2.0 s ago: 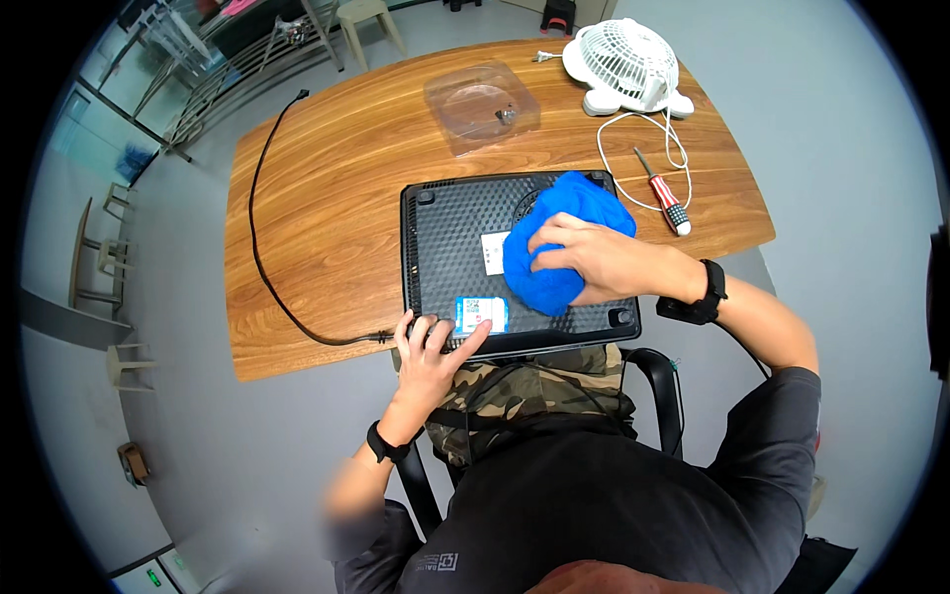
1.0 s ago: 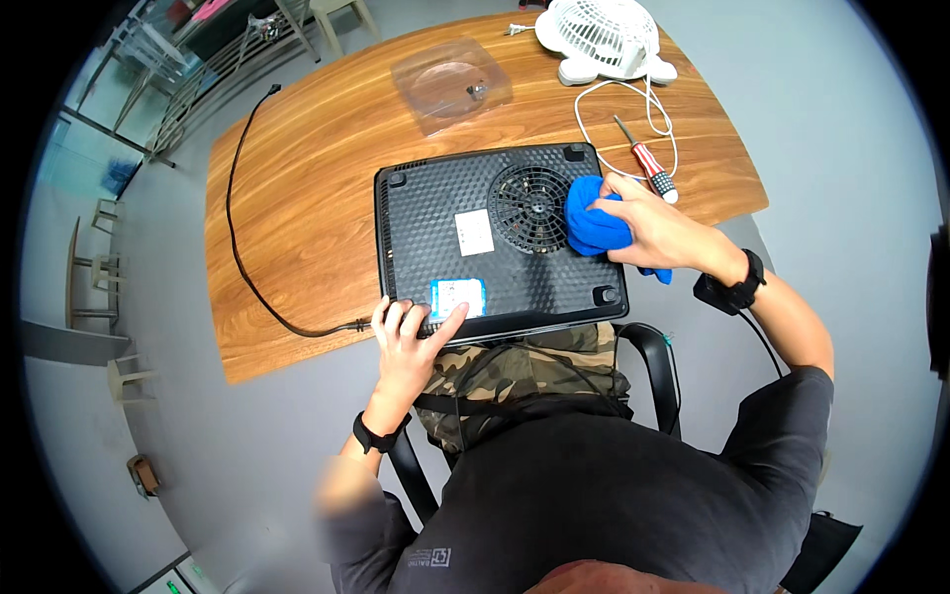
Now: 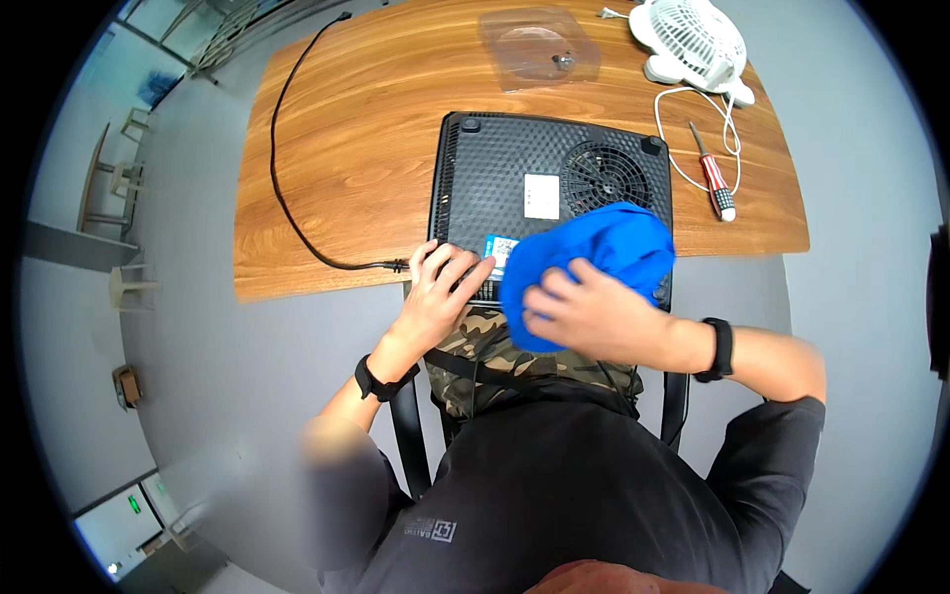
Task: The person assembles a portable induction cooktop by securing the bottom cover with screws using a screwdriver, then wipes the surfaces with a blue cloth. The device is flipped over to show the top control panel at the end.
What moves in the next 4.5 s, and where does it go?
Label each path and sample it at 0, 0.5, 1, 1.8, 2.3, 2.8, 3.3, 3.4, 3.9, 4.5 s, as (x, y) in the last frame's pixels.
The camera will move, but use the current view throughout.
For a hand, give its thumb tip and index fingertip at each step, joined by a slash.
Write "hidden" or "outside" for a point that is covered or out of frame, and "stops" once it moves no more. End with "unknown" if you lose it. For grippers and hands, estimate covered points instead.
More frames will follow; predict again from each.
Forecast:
black induction cooktop: (554, 206) (552, 206) (548, 203) (552, 206) (555, 208) (547, 203) (549, 209) (552, 214) (555, 191) (403, 73)
blue cloth: (585, 269) (608, 270) (482, 169) (509, 44) (763, 148) (754, 179) (760, 180) (787, 193) stops
left hand: (464, 294)/(489, 264) (465, 300)/(492, 264) (465, 298)/(494, 263) (464, 304)/(491, 262) (467, 305)/(490, 260) (490, 286)/(532, 255) (499, 288)/(536, 264) (496, 293)/(535, 271) (429, 278)/(465, 207) (321, 216)/(272, 154)
right hand: (562, 326)/(549, 313) (590, 329)/(587, 315) (512, 237)/(475, 209) (542, 84)/(514, 70) (766, 154)/(768, 126) (739, 184)/(754, 152) (738, 166)/(747, 131) (733, 169)/(740, 133) (730, 172)/(734, 137) (491, 101)/(503, 38)

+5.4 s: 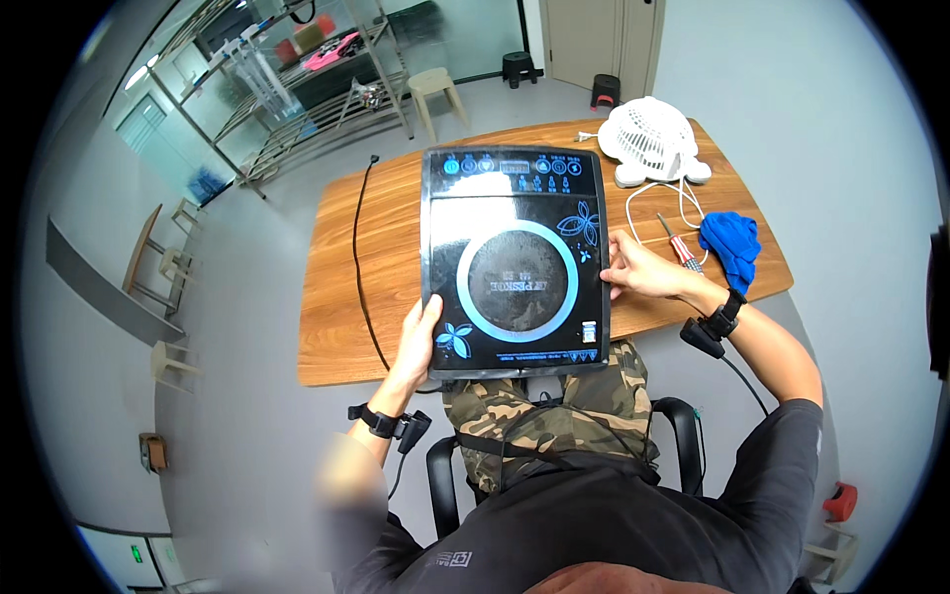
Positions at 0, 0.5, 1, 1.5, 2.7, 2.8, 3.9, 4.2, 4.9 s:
black induction cooktop: (515, 260) (551, 297) (547, 289) (547, 290) (550, 288) (550, 288) (540, 285) stops
blue cloth: (730, 245) (730, 245) (730, 245) (729, 245) (616, 215) (583, 222) (503, 295) (559, 327) (731, 243)
left hand: (436, 297)/(452, 294) (475, 317)/(485, 318) (472, 310)/(477, 311) (467, 312)/(473, 309) (473, 308)/(480, 304) (474, 308)/(481, 303) (469, 312)/(475, 304) stops
right hand: (600, 273)/(600, 249) (624, 306)/(630, 293) (618, 291)/(626, 282) (705, 231)/(707, 222) (631, 217)/(631, 178) (593, 220)/(593, 187) (501, 321)/(482, 285) (566, 364)/(532, 336) (735, 245)/(733, 215)

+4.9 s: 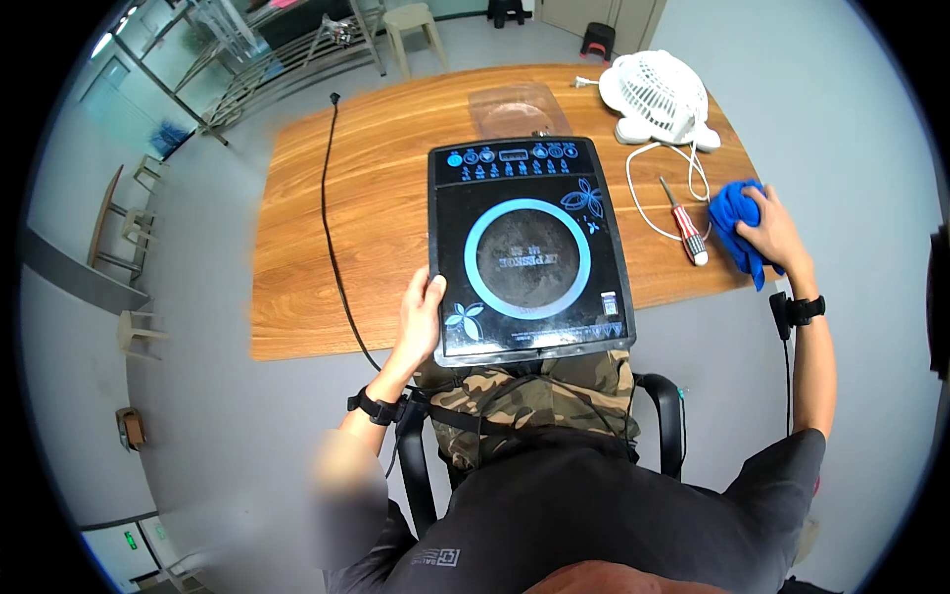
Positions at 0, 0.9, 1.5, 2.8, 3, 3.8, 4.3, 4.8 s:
black induction cooktop: (527, 247) (526, 244) (530, 240) (484, 227) (411, 201) (343, 172) stops
blue cloth: (739, 226) (731, 250) (740, 238) stops
left hand: (441, 275)/(447, 267) (417, 277)/(402, 263) (340, 256)/(317, 261) (396, 237)/(392, 246) (322, 206)/(327, 217) (280, 182)/(282, 194) (281, 182)/(278, 196) (269, 194)/(272, 213)
right hand: (743, 228)/(744, 197) (711, 215)/(717, 201) (602, 220)/(629, 222) (562, 218)/(574, 221) (481, 165)/(507, 199) (379, 137)/(409, 156) (384, 128)/(405, 154) (459, 134)/(471, 127)

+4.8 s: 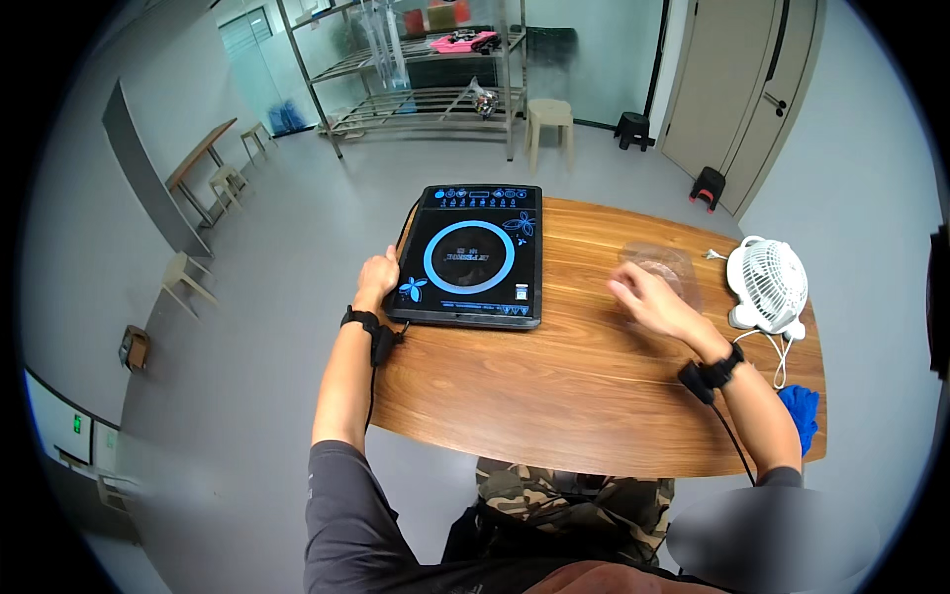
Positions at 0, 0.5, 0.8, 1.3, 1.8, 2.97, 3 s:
left hand: (392, 247)/(384, 264) (388, 263)/(376, 268) (471, 315)/(460, 306) (547, 381)/(539, 372) (539, 389)/(530, 381) (612, 354)/(600, 348) (615, 352)/(603, 345)
right hand: (614, 284)/(619, 277) (712, 369)/(717, 368) (749, 372)/(751, 372) (805, 332)/(801, 340) (787, 317)/(781, 330) (796, 321)/(785, 333) (797, 322)/(786, 333)

